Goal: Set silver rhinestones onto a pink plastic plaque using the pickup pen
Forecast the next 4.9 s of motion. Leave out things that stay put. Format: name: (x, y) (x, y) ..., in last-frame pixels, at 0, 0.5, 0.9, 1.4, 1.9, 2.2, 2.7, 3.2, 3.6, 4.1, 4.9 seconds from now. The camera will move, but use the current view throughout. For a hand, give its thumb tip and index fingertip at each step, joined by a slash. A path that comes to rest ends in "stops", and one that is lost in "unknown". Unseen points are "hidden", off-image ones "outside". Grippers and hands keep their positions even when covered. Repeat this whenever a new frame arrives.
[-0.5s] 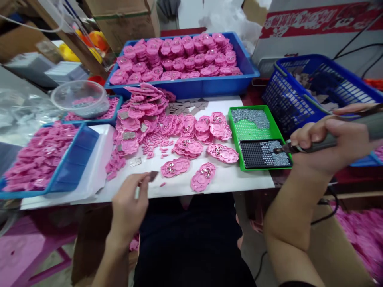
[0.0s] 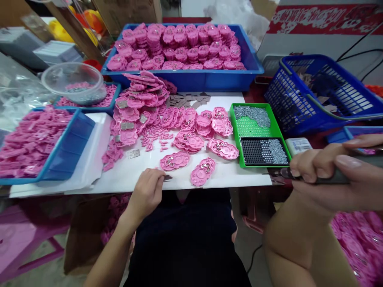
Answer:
grey electric screwdriver: (356, 169) (340, 172) (376, 171) (364, 166) (347, 161) (350, 164) outside (359, 95) (355, 98) (358, 156) (334, 158)
pink plastic plaque: (203, 171) (203, 171) (203, 171) (204, 174) (204, 174) (205, 176) (218, 184) (220, 184) (221, 188) (215, 189) (213, 189)
small silver metal plate: (167, 178) (167, 175) (213, 172) (206, 164) (206, 170) (207, 172) (217, 177) (219, 179) (220, 181) stops
left hand: (161, 177)/(166, 177) (160, 176)/(167, 173) (211, 173)/(215, 171) (204, 168)/(208, 163) (204, 175)/(213, 173) (203, 176)/(211, 175) (211, 182)/(220, 179) (214, 183)/(222, 181) (216, 185)/(223, 185) (216, 186)/(223, 186) (211, 187)/(222, 185)
right hand: (330, 159)/(355, 145) (323, 162)/(344, 150) (313, 165)/(333, 153) (310, 160)/(328, 151) (309, 147)/(319, 146) (304, 153)/(322, 145) (325, 99)/(334, 107) (297, 103)/(305, 106) (295, 107)/(304, 112) (290, 148)/(304, 143) (288, 151)/(294, 150)

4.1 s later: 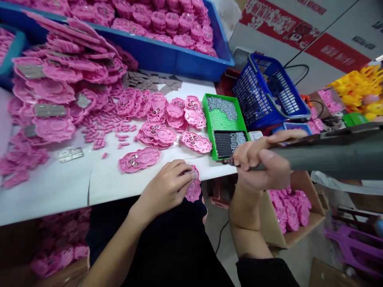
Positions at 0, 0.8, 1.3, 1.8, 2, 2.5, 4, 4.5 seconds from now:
grey electric screwdriver: (320, 155) (299, 154) (297, 155) (288, 149) (287, 149) hidden hidden (277, 157)
pink plastic plaque: (192, 184) (190, 186) (198, 182) stops
right hand: (267, 145)/(278, 140) (263, 147)/(267, 145) (270, 147)/(276, 144) (263, 143)/(269, 139) (263, 145)/(270, 140) unknown

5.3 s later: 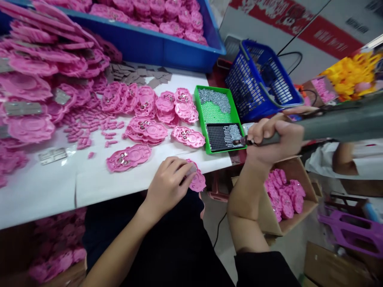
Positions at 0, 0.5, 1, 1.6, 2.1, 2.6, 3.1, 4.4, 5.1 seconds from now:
grey electric screwdriver: (320, 125) (310, 84) (301, 86) (329, 93) (350, 107) (356, 109) (356, 108) outside hidden
pink plastic plaque: (195, 176) (199, 174) (197, 175) (199, 177) (202, 182) stops
left hand: (193, 171)/(196, 166) (194, 173)/(198, 166) (191, 174)/(196, 167) (191, 175)/(194, 169) (218, 149)/(218, 143) (224, 144)/(223, 145) (217, 139)/(219, 139) (229, 173)/(223, 175) (217, 179)/(219, 178)
right hand: (280, 111)/(285, 114) (263, 92)/(267, 93) (259, 90)/(262, 95) (273, 96)/(276, 97) (286, 103)/(285, 105) (291, 106)/(291, 105) (292, 104)/(290, 107) (338, 165)/(330, 155) (316, 184)/(334, 177)

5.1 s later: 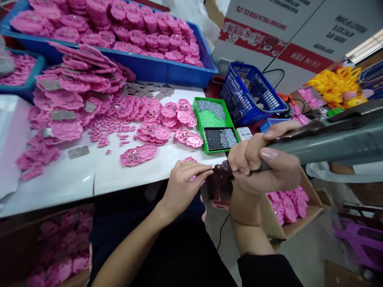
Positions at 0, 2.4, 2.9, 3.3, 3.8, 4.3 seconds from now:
grey electric screwdriver: (314, 143) hidden (233, 130) (257, 134) (280, 104) (265, 103)
pink plastic plaque: (192, 168) (192, 172) (192, 172) (192, 170) (195, 174) (196, 175)
left hand: (212, 171)/(214, 170) (186, 170)/(186, 154) (186, 170)/(186, 155) (188, 170)/(192, 163) (192, 176)/(197, 171) (195, 170)/(198, 165)

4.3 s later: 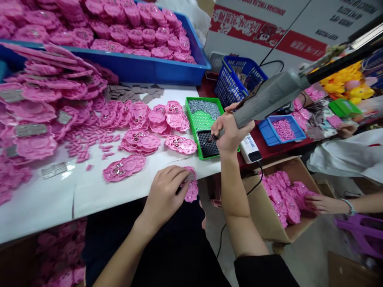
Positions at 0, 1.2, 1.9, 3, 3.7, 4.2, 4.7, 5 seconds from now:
grey electric screwdriver: (263, 102) (259, 98) (261, 140) (233, 136) (267, 105) (258, 102) (273, 144) (237, 140)
left hand: (189, 179)/(191, 173) (189, 180)/(192, 177) (187, 178)/(189, 168) (185, 178)/(187, 168) (189, 180)/(194, 175) (188, 179)/(191, 169) (189, 177)/(188, 163) (187, 177)/(187, 161)
right hand: (222, 115)/(227, 111) (221, 108)/(226, 110) (208, 146)/(216, 143) (183, 158)/(192, 149) (225, 114)/(230, 111) (215, 117)/(220, 118) (215, 143)/(226, 139) (189, 152)/(198, 146)

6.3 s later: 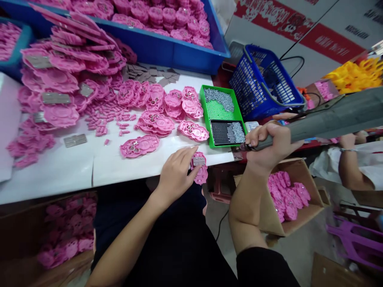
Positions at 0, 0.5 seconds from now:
left hand: (200, 163)/(199, 147) (197, 166)/(199, 159)

